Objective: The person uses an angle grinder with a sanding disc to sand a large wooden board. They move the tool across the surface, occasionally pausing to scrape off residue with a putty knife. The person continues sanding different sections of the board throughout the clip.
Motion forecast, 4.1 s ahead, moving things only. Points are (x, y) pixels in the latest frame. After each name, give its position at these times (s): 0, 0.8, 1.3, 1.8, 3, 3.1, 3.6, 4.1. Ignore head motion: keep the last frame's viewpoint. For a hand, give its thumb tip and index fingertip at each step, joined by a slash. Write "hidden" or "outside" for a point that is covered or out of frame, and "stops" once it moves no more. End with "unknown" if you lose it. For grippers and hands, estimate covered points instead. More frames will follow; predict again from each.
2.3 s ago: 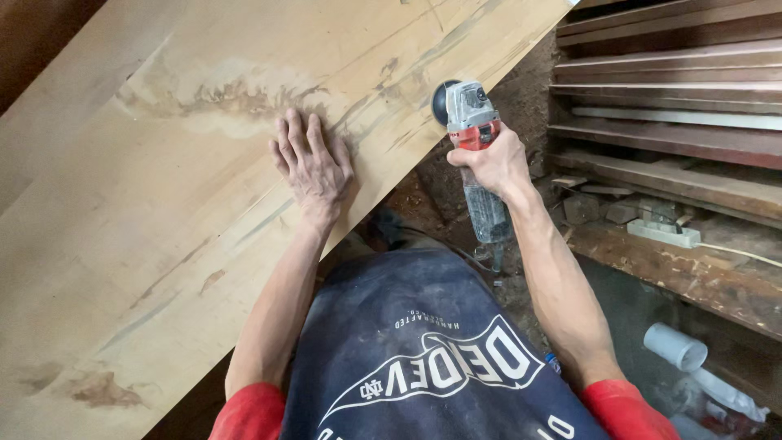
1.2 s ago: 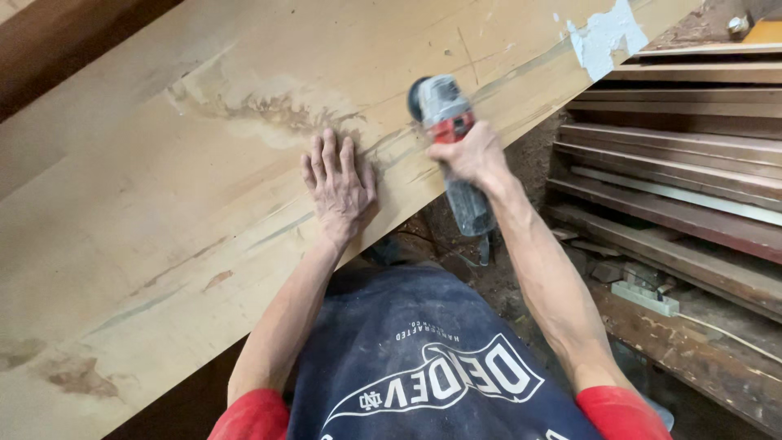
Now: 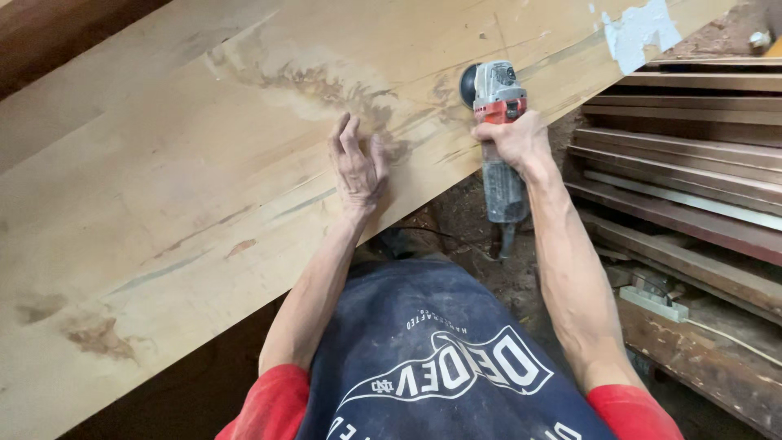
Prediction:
red and grey angle grinder: (501, 138) (542, 120) (611, 49) (679, 69) outside outside outside outside
large stained plywood sheet with white patches: (269, 134) (269, 134) (269, 134) (269, 134) (487, 32) (469, 48) (463, 49) (548, 50)
left hand: (372, 138)/(351, 118) (433, 131)/(404, 94) (463, 76)/(437, 44) (534, 43)/(526, 2) outside outside (731, 20)/(668, 5) (743, 60)/(680, 43)
right hand: (472, 130)/(480, 123) (528, 112)/(539, 100) (663, 20)/(603, 20) (738, 52)/(673, 46) outside/(779, 17) outside outside outside

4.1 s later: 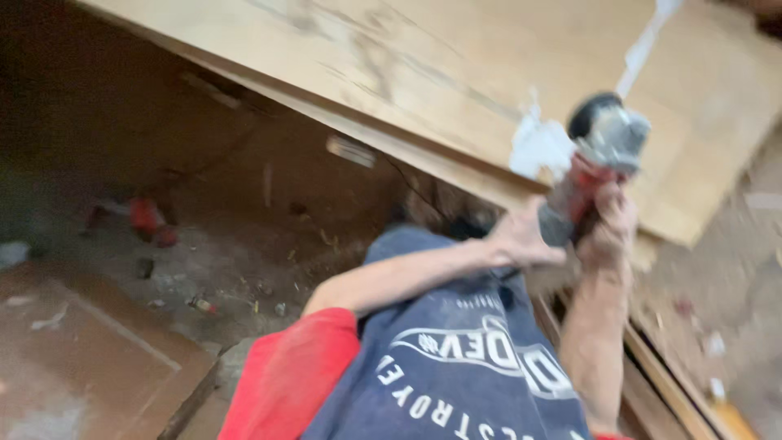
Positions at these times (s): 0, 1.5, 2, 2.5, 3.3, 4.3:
red and grey angle grinder: (590, 171) (575, 177) (581, 178) (545, 158) (615, 106) (630, 106)
large stained plywood sheet with white patches: (434, 55) outside stops
left hand: (566, 254)/(552, 200) (462, 106)/(456, 57) (460, 108)/(457, 61) (456, 106)/(455, 66) (467, 116)/(461, 59) (473, 116)/(470, 55)
right hand: (615, 190)/(585, 164) (558, 170)/(572, 172) (566, 161)/(570, 165) (528, 149)/(547, 145) (610, 89)/(625, 95) (623, 86)/(636, 88)

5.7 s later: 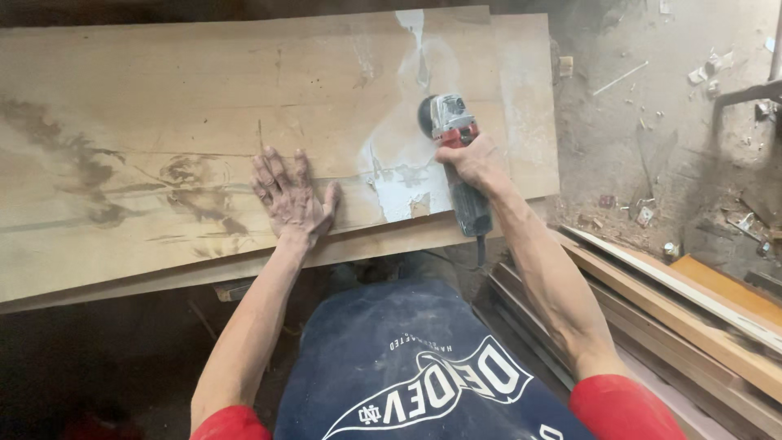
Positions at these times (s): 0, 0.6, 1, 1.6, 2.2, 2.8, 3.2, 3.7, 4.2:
red and grey angle grinder: (459, 161) (462, 113) (450, 112) (473, 95) (462, 114) (453, 90) (455, 81) (456, 68) (444, 72)
left hand: (337, 186)/(298, 146) (341, 186)/(301, 148) (339, 186)/(300, 145) (359, 139)/(331, 94) (349, 53)/(320, 17) (360, 95)/(334, 51) stops
right hand: (448, 149)/(462, 139) (437, 111)/(451, 117) (433, 102)/(447, 105) (442, 92)/(453, 95) (441, 102)/(451, 100) (427, 75)/(437, 80) (437, 63)/(444, 67) (435, 54)/(441, 61) (421, 57)/(428, 60)

